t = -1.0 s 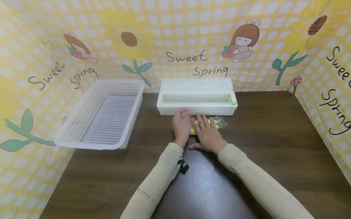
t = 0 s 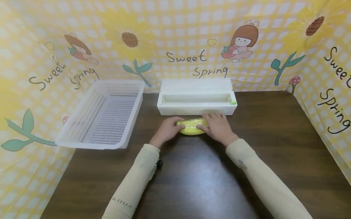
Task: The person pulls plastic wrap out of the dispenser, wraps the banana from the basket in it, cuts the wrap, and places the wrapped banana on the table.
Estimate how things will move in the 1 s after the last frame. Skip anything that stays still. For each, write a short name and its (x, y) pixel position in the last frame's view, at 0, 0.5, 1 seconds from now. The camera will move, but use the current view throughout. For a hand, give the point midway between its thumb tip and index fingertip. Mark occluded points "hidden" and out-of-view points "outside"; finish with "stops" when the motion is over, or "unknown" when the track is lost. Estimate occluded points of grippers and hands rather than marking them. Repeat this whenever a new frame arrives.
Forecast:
right hand: (193, 120) (199, 111) unknown

